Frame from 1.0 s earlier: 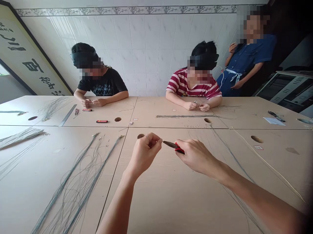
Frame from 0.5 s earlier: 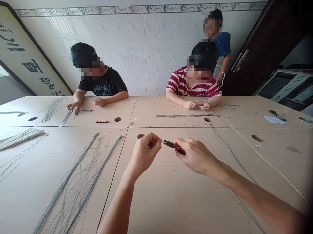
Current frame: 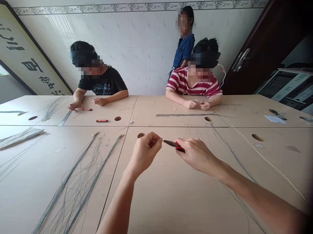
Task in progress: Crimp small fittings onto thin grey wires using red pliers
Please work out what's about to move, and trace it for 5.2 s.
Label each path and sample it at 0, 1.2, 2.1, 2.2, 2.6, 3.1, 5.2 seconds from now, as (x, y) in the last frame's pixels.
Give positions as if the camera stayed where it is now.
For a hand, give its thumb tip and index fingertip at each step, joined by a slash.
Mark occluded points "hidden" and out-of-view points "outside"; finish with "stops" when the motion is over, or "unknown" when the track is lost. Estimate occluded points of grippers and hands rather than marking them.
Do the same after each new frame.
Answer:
red and black pliers: (177, 146) (177, 150) (176, 151) (177, 148) (168, 152) (174, 153) outside
thin grey wire: (162, 141) (161, 146) (160, 149) (159, 147) (158, 150) (165, 150) outside
left hand: (161, 140)/(160, 146) (145, 129)/(142, 137) (152, 130)/(150, 134) (150, 130)/(149, 133) (149, 131)/(147, 133) (153, 131)/(154, 134) outside
right hand: (179, 148)/(184, 151) (180, 152)/(183, 157) (175, 153)/(175, 156) (172, 152)/(172, 152) (161, 154)/(161, 152) (167, 153)/(174, 159) outside

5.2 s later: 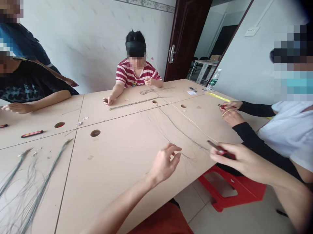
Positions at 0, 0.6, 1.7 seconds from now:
red and black pliers: (220, 150) (175, 148) (169, 151)
thin grey wire: (185, 156) (172, 156) (157, 142)
left hand: (181, 155)/(185, 152) (174, 156)/(174, 154) (156, 137)/(157, 140)
right hand: (208, 159)/(217, 163) (175, 154)/(183, 153) (162, 146)/(158, 148)

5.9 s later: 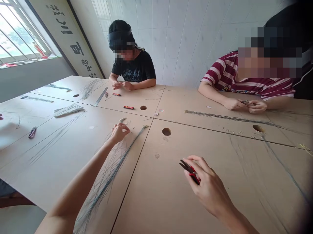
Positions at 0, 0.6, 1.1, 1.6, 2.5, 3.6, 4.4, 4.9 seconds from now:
red and black pliers: (192, 173) (164, 156) (158, 148) (165, 152) (184, 141) (181, 143) (212, 125) (248, 118)
thin grey wire: hidden (112, 146) (138, 152) (146, 161) (130, 153) (147, 145) (161, 135) hidden
left hand: (130, 131)/(129, 131) (120, 120)/(122, 124) (147, 134)/(144, 143) (158, 151)/(157, 156) (122, 150)/(116, 157) (137, 138)/(130, 129) (141, 146)/(134, 137) unknown
right hand: (188, 170)/(182, 161) (160, 156)/(158, 157) (150, 138)/(148, 142) (156, 144)/(160, 147) (177, 133)/(180, 135) (175, 135)/(177, 137) (203, 116)/(207, 117) (236, 105)/(245, 106)

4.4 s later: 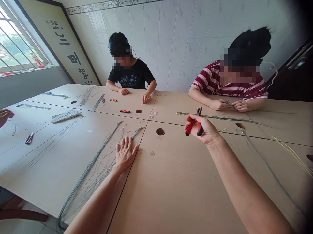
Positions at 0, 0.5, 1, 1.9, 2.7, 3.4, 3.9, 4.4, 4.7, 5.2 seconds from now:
red and black pliers: (196, 122) (221, 114) hidden hidden (195, 139) (209, 143) (210, 143) (209, 142) (210, 145) (207, 144)
thin grey wire: (154, 133) hidden hidden hidden (181, 149) (194, 157) (196, 156) (201, 159) (199, 159) (196, 159)
right hand: (188, 115)/(192, 116) (213, 105)/(217, 105) unknown

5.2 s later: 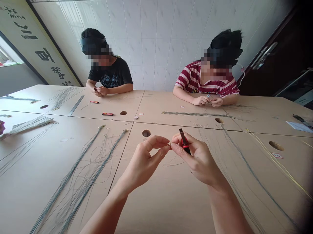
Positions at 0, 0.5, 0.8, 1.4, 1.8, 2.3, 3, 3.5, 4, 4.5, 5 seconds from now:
left hand: (170, 146)/(171, 146) (168, 145)/(169, 151) (168, 145)/(169, 152) (168, 145)/(170, 153) (168, 146)/(170, 153) (163, 144)/(166, 149) (165, 148)/(169, 152) (165, 149)/(171, 152) (165, 150)/(169, 154) stops
right hand: (172, 143)/(174, 148) (172, 145)/(172, 148) (171, 145)/(172, 150) (171, 145)/(172, 149) (170, 146)/(173, 150) (174, 145)/(176, 150) (172, 146)/(177, 154) (172, 147)/(177, 155) stops

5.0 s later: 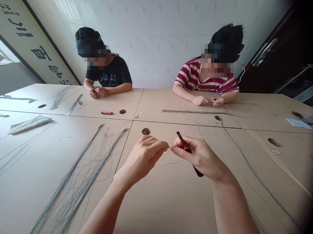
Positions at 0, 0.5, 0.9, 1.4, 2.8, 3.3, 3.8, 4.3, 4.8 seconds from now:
left hand: (164, 148)/(169, 152) (164, 148)/(167, 155) (165, 147)/(168, 148) (166, 145)/(172, 147) (166, 141)/(168, 146) (168, 142)/(171, 147) (168, 144)/(172, 146) (167, 147)/(174, 142) (165, 147)/(176, 146)
right hand: (173, 147)/(179, 153) (171, 147)/(171, 151) (171, 145)/(176, 152) (171, 143)/(174, 148) (171, 142)/(173, 148) (173, 139)/(174, 145) (170, 140)/(171, 145) stops

